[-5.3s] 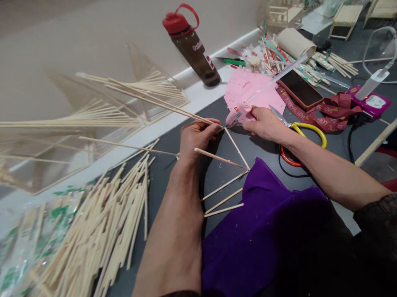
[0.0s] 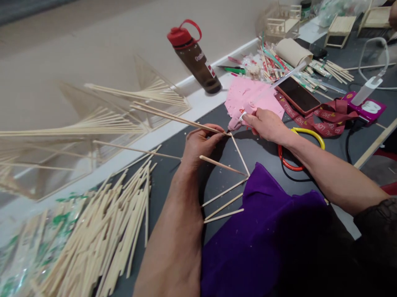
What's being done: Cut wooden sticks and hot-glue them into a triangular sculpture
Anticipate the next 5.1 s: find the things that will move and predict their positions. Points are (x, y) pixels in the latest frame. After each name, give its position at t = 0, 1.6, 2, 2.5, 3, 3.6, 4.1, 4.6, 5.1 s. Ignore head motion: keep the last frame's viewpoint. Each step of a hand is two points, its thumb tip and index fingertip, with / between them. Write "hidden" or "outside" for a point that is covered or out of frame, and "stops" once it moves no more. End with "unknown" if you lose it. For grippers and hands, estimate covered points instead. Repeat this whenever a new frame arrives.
pink hot glue gun: (243, 118) (251, 114) (256, 110) (251, 112) (250, 109) (253, 110) (255, 112) (246, 119) (243, 119)
long wooden stick: (180, 118) (188, 117) (189, 117) (189, 117) (186, 117) (186, 117) (186, 117) (183, 118) (179, 117)
right hand: (243, 116)/(248, 130) (252, 101)/(245, 118) (255, 96)/(249, 119) (254, 95)/(244, 118) (254, 95)/(244, 113) (249, 110)/(243, 118) (245, 122)/(249, 121) (242, 123)/(247, 129) (239, 121)/(245, 131)

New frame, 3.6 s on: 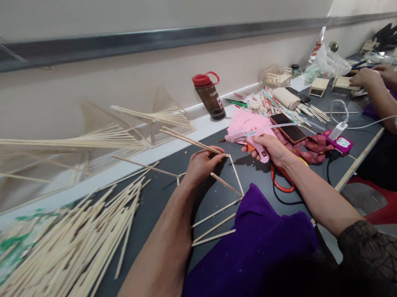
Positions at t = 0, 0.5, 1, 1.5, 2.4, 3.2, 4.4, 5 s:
pink hot glue gun: (253, 139) (254, 140) (246, 145) (243, 145) stops
right hand: (249, 138)/(244, 144) (245, 148)/(249, 147) (242, 148)/(245, 154) (239, 147)/(244, 155) (239, 148)/(246, 153) (241, 147)/(247, 149) (241, 148)/(247, 154) (241, 149)/(245, 153)

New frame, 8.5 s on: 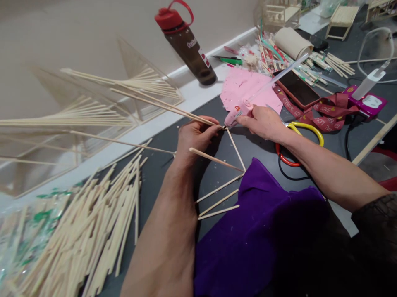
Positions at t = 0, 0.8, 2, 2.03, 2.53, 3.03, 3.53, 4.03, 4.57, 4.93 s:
pink hot glue gun: (239, 111) (240, 111) (240, 112) (240, 112) (239, 110) (238, 110) (246, 111) (247, 113) (250, 99) (250, 103)
long wooden stick: (166, 108) (168, 107) (168, 108) (168, 108) (168, 108) (169, 107) (171, 103) (176, 102) (181, 104) (184, 105)
right hand: (238, 118)/(246, 122) (238, 116)/(245, 122) (238, 117)/(244, 123) (238, 117)/(244, 123) (238, 115)/(246, 121) (235, 116)/(244, 121) (233, 107)/(244, 123) (234, 108)/(247, 126) (238, 113)/(249, 124) (239, 115)/(251, 126)

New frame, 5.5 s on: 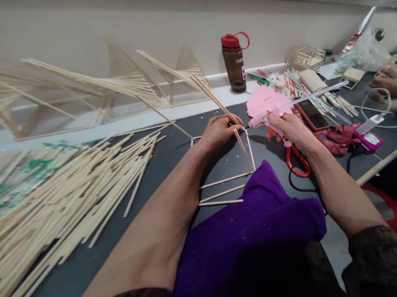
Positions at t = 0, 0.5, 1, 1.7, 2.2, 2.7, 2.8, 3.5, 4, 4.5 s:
pink hot glue gun: (272, 117) (269, 117) (267, 119) (261, 120) stops
long wooden stick: (216, 101) (217, 101) (216, 100) (211, 100) stops
right hand: (262, 116)/(264, 128) (261, 121)/(262, 129) (260, 122)/(260, 129) (257, 121)/(258, 129) (255, 121)/(259, 133) (257, 119)/(258, 128) stops

